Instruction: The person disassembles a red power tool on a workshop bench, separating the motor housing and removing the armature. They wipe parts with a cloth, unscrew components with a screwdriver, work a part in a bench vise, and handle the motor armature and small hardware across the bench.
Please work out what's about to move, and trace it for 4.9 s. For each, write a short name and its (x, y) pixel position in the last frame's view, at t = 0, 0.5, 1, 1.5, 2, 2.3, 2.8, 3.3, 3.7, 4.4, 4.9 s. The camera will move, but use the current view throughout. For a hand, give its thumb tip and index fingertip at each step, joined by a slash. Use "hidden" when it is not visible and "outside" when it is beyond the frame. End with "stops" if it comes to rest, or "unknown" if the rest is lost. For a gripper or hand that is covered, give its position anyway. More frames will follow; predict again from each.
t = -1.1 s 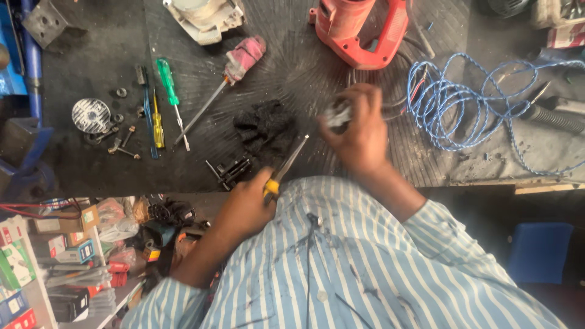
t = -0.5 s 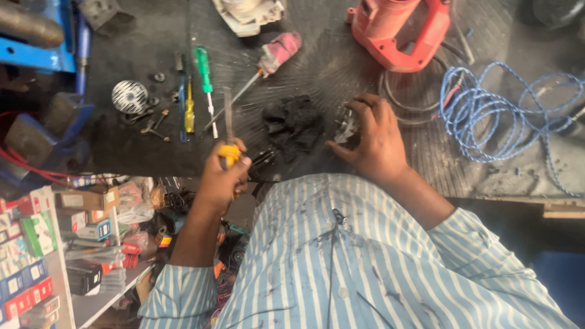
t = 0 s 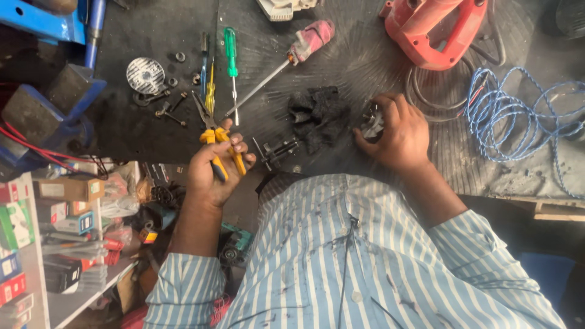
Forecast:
yellow-handled long-nose pliers: (214, 133) (220, 149) (259, 135) (301, 102) (293, 99) stops
motor armature with fan: (377, 122) (382, 123) (382, 133) (384, 131) (372, 134) (381, 133) (386, 137) stops
black bearing puller with T-handle: (279, 152) (279, 152) (279, 152) (279, 152) (279, 152) (277, 151) (282, 156) (304, 141) (298, 158) (291, 171) (290, 170)
left hand: (225, 144)/(229, 119) (234, 163)/(225, 130) (249, 153)/(246, 124) (300, 129)/(311, 109) (351, 123)/(342, 120) (294, 156)/(279, 139) (283, 170)/(277, 143) (277, 186)/(276, 184) (217, 169)/(273, 153) (200, 156)/(264, 159) (214, 155)/(267, 166)
right hand: (358, 131)/(376, 99) (352, 135)/(377, 97) (346, 139)/(380, 113) (374, 152)/(381, 124) (379, 152)/(380, 128) (380, 156)/(400, 121) (304, 162)/(292, 137) (311, 158)/(310, 136) (305, 169)/(306, 153) (292, 182)/(296, 170) (291, 183)/(295, 171)

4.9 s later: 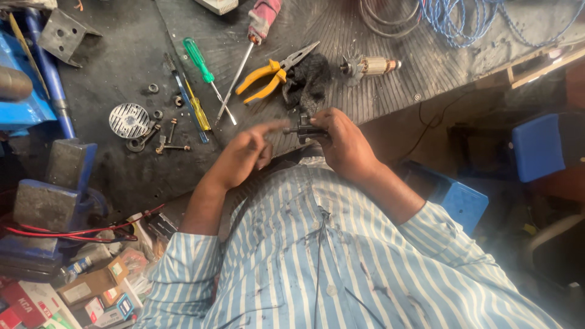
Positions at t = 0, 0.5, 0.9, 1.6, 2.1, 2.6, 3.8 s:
black bearing puller with T-handle: (308, 130) (311, 128) (311, 130) (316, 127) (319, 127) (329, 124) (337, 74)
left hand: (247, 136)/(288, 135) (247, 133)/(288, 134) (236, 130)/(288, 128) (239, 126)/(287, 126) (244, 134)/(287, 128) (261, 131)/(302, 122) (334, 73)/(323, 70)
right hand: (317, 139)/(317, 123) (318, 136)/(320, 120) (318, 138)/(321, 122) (322, 134)/(325, 118) (322, 135)/(325, 118) (327, 133)/(334, 116) (347, 90)/(361, 39)

